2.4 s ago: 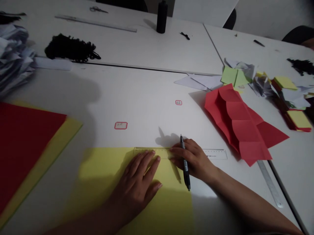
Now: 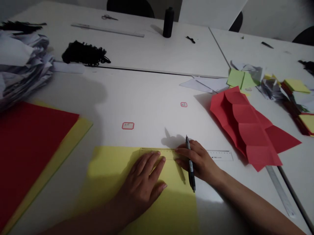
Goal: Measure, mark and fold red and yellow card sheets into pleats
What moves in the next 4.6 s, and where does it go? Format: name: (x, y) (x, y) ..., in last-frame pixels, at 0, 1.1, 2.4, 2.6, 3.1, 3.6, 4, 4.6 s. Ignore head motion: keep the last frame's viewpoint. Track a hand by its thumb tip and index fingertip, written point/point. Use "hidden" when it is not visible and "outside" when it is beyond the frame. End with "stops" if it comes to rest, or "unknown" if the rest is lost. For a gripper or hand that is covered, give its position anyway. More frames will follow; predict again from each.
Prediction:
black pen: (190, 164) (161, 137) (202, 160) (197, 181) (177, 178) (173, 168) stops
clear plastic ruler: (186, 154) (184, 158) (184, 158) (190, 158) (176, 160) (170, 157) stops
yellow card sheet: (141, 195) (141, 195) (141, 195) (141, 195) (153, 200) stops
left hand: (163, 183)/(164, 161) (167, 186)/(165, 163) (165, 184)/(165, 163) (167, 184)/(170, 164) (149, 184)/(156, 170) (147, 180)/(150, 161) stops
right hand: (180, 159)/(175, 152) (143, 147)/(148, 147) (180, 150)/(172, 148) (186, 172)/(175, 167) (167, 170)/(157, 167) (161, 163)/(155, 156) (163, 161)/(157, 155) (162, 162)/(157, 155)

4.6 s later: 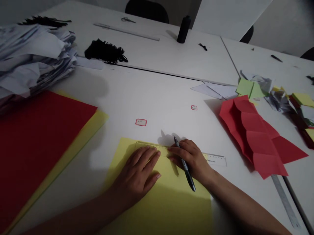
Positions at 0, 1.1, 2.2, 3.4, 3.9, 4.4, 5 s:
black pen: (184, 164) (185, 164) (185, 164) (157, 134) (158, 134) (202, 154) (206, 173)
clear plastic ruler: (181, 154) (182, 154) (182, 154) (180, 156) (180, 156) (180, 156) (195, 153)
yellow card sheet: (158, 192) (158, 192) (158, 192) (158, 192) (158, 192) (158, 192) (158, 184)
left hand: (156, 173)/(161, 155) (157, 173)/(160, 155) (157, 174)/(161, 155) (159, 177)/(160, 157) (159, 176)/(160, 157) (158, 175)/(160, 156) (152, 162)/(156, 149)
right hand: (173, 158)/(169, 151) (173, 158)/(169, 151) (173, 158)/(168, 151) (140, 141)/(144, 142) (140, 142)/(144, 142) (177, 145)/(173, 142) (199, 162)/(190, 154)

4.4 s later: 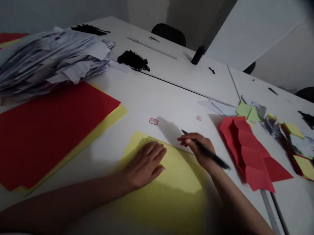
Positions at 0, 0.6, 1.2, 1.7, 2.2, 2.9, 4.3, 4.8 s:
black pen: (206, 149) (205, 173) (212, 162) (198, 169) (202, 162) stops
clear plastic ruler: (184, 155) (197, 155) (195, 143) (194, 152) (199, 152) (202, 154) stops
yellow card sheet: (160, 184) (161, 175) (151, 175) (140, 173) (143, 161) (144, 158) stops
left hand: (163, 167)/(167, 151) (159, 155)/(164, 145) (162, 169)/(173, 159) (166, 161)/(169, 159) (176, 161)/(180, 145) (175, 160)/(180, 145) unknown
right hand: (187, 140)/(183, 139) (200, 163)/(193, 154) (211, 156)/(205, 149) (196, 157)/(191, 154) (193, 153)/(193, 148) (193, 153)/(194, 147) stops

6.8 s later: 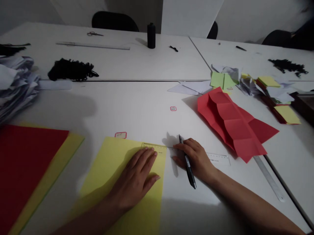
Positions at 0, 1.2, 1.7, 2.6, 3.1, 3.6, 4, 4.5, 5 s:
black pen: (187, 162) (188, 162) (166, 134) (159, 132) (159, 132) (183, 120) (194, 176) (174, 179) (167, 170)
clear plastic ruler: (185, 153) (186, 154) (182, 158) (182, 158) (182, 158) (182, 158) (187, 161) (170, 162) (162, 158)
yellow card sheet: (123, 187) (123, 187) (123, 187) (123, 187) (123, 187) (123, 187) (123, 187) (130, 230) (133, 210)
left hand: (156, 175)/(158, 155) (157, 175)/(158, 155) (158, 177)/(158, 157) (159, 177)/(158, 158) (158, 177)/(158, 158) (157, 178)/(158, 159) (158, 179)/(158, 160) (173, 188)/(171, 167) (140, 171)/(141, 158)
right hand: (176, 157)/(175, 148) (177, 157)/(175, 148) (148, 141)/(150, 140) (144, 140)/(151, 141) (144, 141)/(151, 141) (159, 125)/(160, 125) (184, 167)/(173, 162) (161, 171)/(152, 169) (158, 165)/(148, 161)

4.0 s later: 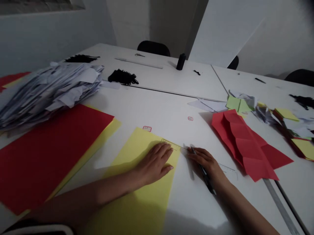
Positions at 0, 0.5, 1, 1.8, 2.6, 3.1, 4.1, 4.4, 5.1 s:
black pen: (203, 170) (186, 169) (181, 160) (187, 162) (187, 162) stops
clear plastic ruler: (199, 158) (184, 155) (178, 150) (177, 146) stops
yellow card sheet: (140, 181) (149, 191) (149, 183) (156, 167) stops
left hand: (171, 166)/(174, 151) (184, 173)/(187, 154) (159, 156)/(162, 146) (157, 154)/(159, 142) stops
right hand: (195, 163)/(186, 156) (175, 160)/(169, 156) (174, 154)/(167, 150) (179, 153)/(173, 147) (180, 152)/(174, 148) (179, 152)/(174, 147) stops

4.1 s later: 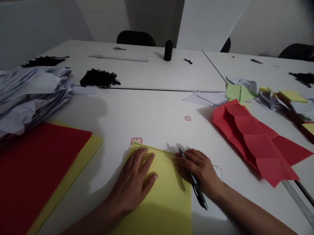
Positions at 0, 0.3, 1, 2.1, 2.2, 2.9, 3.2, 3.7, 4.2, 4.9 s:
black pen: (192, 178) (193, 179) (193, 179) (197, 175) (206, 172) (172, 135) (172, 136) (172, 137) (179, 129) (197, 179)
clear plastic ruler: (177, 159) (177, 159) (177, 159) (176, 159) (175, 160) (175, 160) (175, 160) (175, 160) (175, 160) (185, 161)
yellow card sheet: (154, 196) (154, 196) (154, 196) (154, 196) (154, 196) (154, 196) (154, 196) (154, 196) (154, 196) (147, 227)
left hand: (153, 173)/(154, 156) (153, 174)/(154, 157) (153, 174)/(154, 156) (153, 174)/(154, 156) (154, 174)/(154, 157) (154, 174)/(154, 157) (154, 174)/(155, 157) (155, 174)/(155, 156) (154, 174)/(155, 157) (159, 173)/(162, 157)
right hand: (181, 166)/(175, 160) (181, 167)/(175, 160) (181, 167)/(175, 161) (183, 163)/(176, 158) (185, 159)/(177, 153) (156, 145)/(161, 145) (157, 145)/(161, 146) (157, 146)/(162, 146) (163, 133)/(168, 136) (189, 168)/(180, 162)

